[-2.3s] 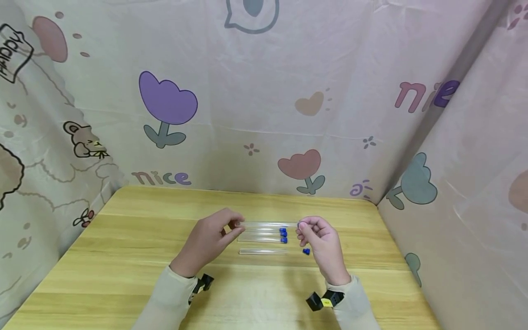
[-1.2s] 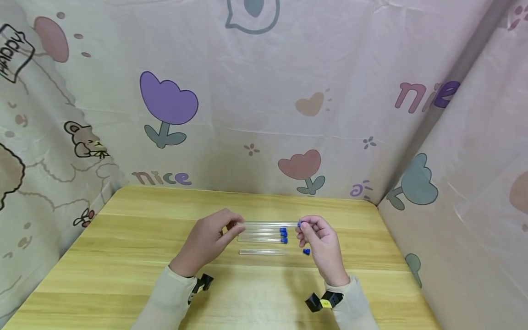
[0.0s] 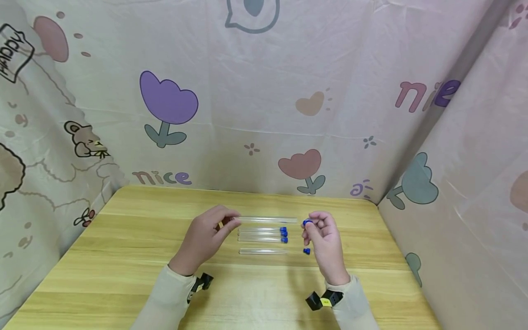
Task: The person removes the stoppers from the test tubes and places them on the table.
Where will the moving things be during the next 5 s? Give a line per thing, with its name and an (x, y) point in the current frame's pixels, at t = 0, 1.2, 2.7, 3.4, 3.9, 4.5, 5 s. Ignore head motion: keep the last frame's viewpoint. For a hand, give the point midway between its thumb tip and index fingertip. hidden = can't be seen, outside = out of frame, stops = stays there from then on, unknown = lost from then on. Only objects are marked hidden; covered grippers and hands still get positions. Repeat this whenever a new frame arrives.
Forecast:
clear test tube: (266, 220) (262, 239) (263, 249) stops
blue stopper: (307, 223) (306, 223) (301, 224) (300, 225) (305, 235) (307, 245) (306, 245)
left hand: (234, 223) (239, 237) (235, 249) (237, 255) (237, 254) (234, 248) (233, 247)
right hand: (303, 221) (302, 222) (298, 223) (296, 224) (300, 236) (303, 247) (303, 244)

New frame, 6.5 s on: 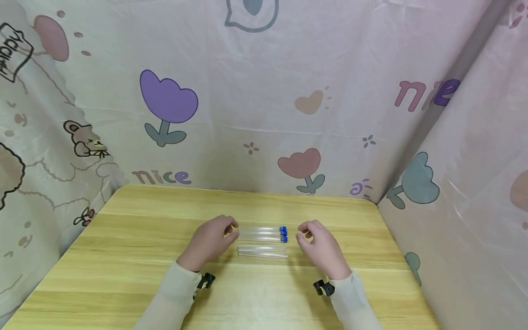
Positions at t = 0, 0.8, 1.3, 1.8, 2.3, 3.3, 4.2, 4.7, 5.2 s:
clear test tube: (261, 238) (261, 238) (261, 238) (261, 238) (261, 238) (273, 221) (277, 230) stops
blue stopper: (284, 239) (284, 239) (284, 239) (284, 238) (284, 238) (307, 222) (310, 233) stops
left hand: (232, 234) (232, 235) (232, 239) (234, 243) (234, 243) (238, 225) (242, 229) (247, 232) (247, 236)
right hand: (293, 235) (291, 237) (291, 237) (290, 237) (290, 237) (309, 227) (311, 236) stops

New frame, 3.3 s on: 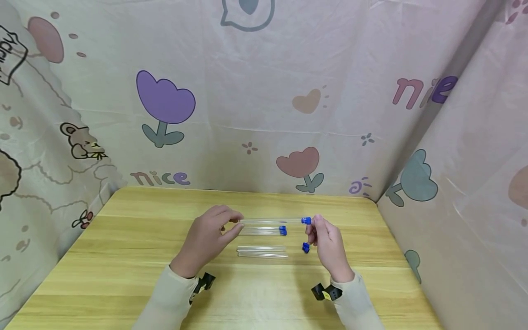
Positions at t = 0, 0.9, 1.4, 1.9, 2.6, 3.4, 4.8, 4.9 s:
clear test tube: (272, 221) (277, 229) (277, 231) (276, 232) (271, 227) stops
blue stopper: (306, 221) (310, 232) (308, 233) (308, 233) (304, 228) stops
left hand: (237, 226) (241, 230) (246, 232) (246, 236) (240, 231) stops

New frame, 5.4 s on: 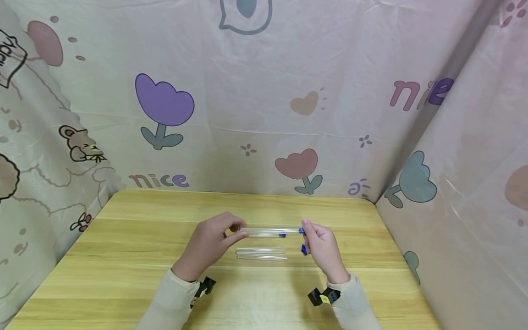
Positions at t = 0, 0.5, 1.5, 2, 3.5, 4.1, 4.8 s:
right hand: (302, 236) (301, 235) (298, 232) (299, 237) (302, 230) (294, 224) (296, 224)

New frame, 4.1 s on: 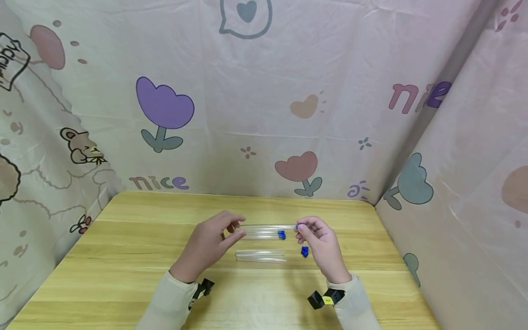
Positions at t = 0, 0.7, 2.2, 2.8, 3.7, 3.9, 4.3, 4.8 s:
clear test tube: (268, 227) (268, 229) (264, 232) (263, 235) (263, 241) (263, 242) (262, 246) (261, 249)
left hand: (239, 230) (239, 235) (238, 231) (235, 235) (236, 241) (236, 240) (234, 246) (232, 252)

